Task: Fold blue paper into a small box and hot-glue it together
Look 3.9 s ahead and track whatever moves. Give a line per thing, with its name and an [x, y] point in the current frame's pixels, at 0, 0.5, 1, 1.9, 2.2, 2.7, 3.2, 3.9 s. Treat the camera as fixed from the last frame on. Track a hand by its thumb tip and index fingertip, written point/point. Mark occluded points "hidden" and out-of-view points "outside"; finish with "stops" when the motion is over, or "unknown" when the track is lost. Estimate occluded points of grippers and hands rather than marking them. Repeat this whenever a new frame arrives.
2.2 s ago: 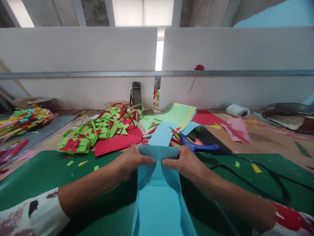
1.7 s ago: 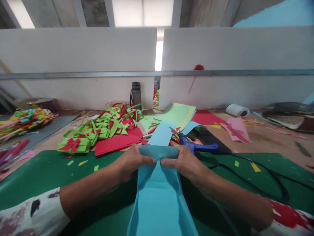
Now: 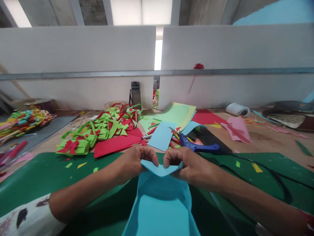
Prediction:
blue folded paper sheet: [161, 202] [160, 203] [162, 203] [162, 208] [163, 209] [159, 211] [161, 213] [157, 215]
left hand: [162, 172]/[158, 167] [159, 174]/[159, 172] [169, 177]/[166, 167] [156, 175]/[162, 164] [151, 178]/[162, 165] [148, 181]/[162, 168] [157, 175]/[162, 172] [155, 176]/[160, 176]
right hand: [172, 176]/[167, 173] [164, 169]/[169, 175] [165, 173]/[165, 168] [163, 168]/[165, 174] [164, 170]/[167, 176] [165, 173]/[167, 178] [165, 174]/[166, 178] [165, 177]/[167, 180]

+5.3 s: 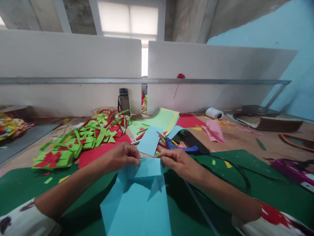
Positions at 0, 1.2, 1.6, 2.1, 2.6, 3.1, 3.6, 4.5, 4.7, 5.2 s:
blue folded paper sheet: [140, 200] [149, 196] [148, 196] [148, 199] [150, 202] [152, 204] [154, 206] [153, 209] [152, 208] [152, 199]
left hand: [143, 164]/[138, 165] [142, 162]/[145, 167] [138, 166]/[141, 172] [149, 167]/[148, 175] [152, 169]/[152, 175] [154, 168]/[147, 177] [148, 170]/[142, 179] [148, 171]/[144, 179] [145, 169]/[142, 177] [140, 172]/[146, 170]
right hand: [160, 159]/[157, 166] [165, 170]/[156, 150] [163, 165]/[158, 162] [164, 166]/[158, 164] [165, 166]/[162, 172] [167, 167]/[163, 174] [167, 165]/[162, 171] [163, 168]/[160, 174] [161, 166]/[160, 170] [159, 163]/[163, 170]

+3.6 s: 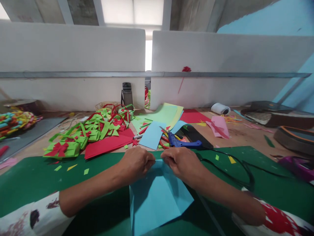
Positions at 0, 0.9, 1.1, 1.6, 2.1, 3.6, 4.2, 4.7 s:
blue folded paper sheet: [156, 195] [154, 198] [154, 197] [154, 189] [156, 186] [156, 191] [156, 194] [155, 195]
left hand: [150, 162]/[145, 170] [150, 163]/[147, 170] [148, 162]/[144, 169] [143, 164]/[149, 162] [136, 162]/[147, 166] [138, 160]/[146, 164] [142, 160]/[141, 168] [142, 158]/[142, 164]
right hand: [169, 158]/[164, 164] [165, 161]/[162, 166] [163, 159]/[162, 163] [161, 156]/[165, 163] [162, 156]/[164, 162] [161, 160]/[161, 167] [160, 160]/[161, 168] [163, 163]/[161, 168]

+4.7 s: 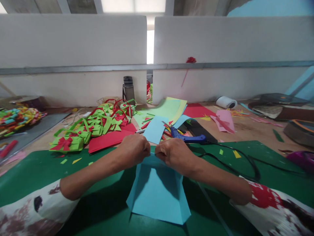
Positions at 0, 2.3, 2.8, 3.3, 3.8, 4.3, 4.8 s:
blue folded paper sheet: [158, 188] [155, 180] [159, 185] [160, 185] [153, 193] [161, 187] [154, 185]
left hand: [145, 152]/[145, 158] [154, 155]/[151, 164] [148, 155]/[150, 158] [146, 156]/[149, 157] [156, 156]/[158, 160] [154, 152]/[155, 158] [154, 152]/[155, 158]
right hand: [166, 157]/[164, 162] [174, 162]/[172, 164] [177, 156]/[178, 162] [175, 154]/[176, 160] [171, 158]/[168, 162] [173, 161]/[166, 153] [172, 156]/[174, 161]

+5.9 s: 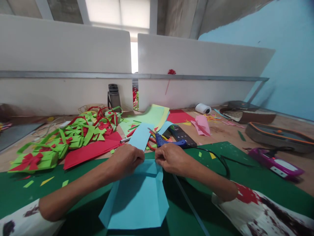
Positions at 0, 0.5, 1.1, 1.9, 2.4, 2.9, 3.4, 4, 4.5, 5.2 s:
blue folded paper sheet: [136, 195] [142, 202] [142, 202] [142, 199] [142, 188] [143, 180] [142, 185] [137, 199] [140, 197] [136, 195]
stack of pale green and pastel paper sheets: [149, 118] [149, 118] [149, 118] [149, 118] [149, 118] [147, 117] [138, 121] stops
left hand: [140, 160]/[139, 167] [143, 164]/[146, 170] [141, 167]/[146, 173] [143, 165]/[145, 171] [154, 129]/[162, 131] [163, 133]/[163, 132] [139, 89]/[134, 100] [135, 166]/[134, 172] [139, 165]/[139, 171] [141, 168]/[139, 172]
right hand: [162, 162]/[159, 167] [155, 167]/[155, 172] [154, 168]/[155, 173] [156, 167]/[156, 171] [157, 165]/[157, 170] [157, 165]/[158, 168] [156, 165]/[154, 170] [148, 164]/[150, 171] [148, 165]/[148, 170] [158, 167]/[158, 172]

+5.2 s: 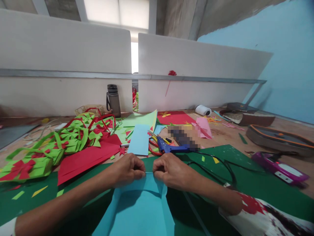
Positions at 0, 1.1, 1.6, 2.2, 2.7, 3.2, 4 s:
blue folded paper sheet: [139, 208] [153, 197] [161, 185] [161, 185] [161, 185] [158, 186] [153, 184]
left hand: [143, 176]/[141, 181] [160, 175]/[155, 180] [170, 168]/[161, 173] [172, 169]/[161, 175] [170, 170]/[162, 175] [169, 170]/[162, 175] [166, 168]/[158, 173]
right hand: [162, 175]/[161, 181] [182, 169]/[178, 176] [210, 149]/[195, 144] [210, 153]/[194, 146] [206, 150]/[193, 144] [204, 149]/[193, 144] [200, 145]/[186, 138]

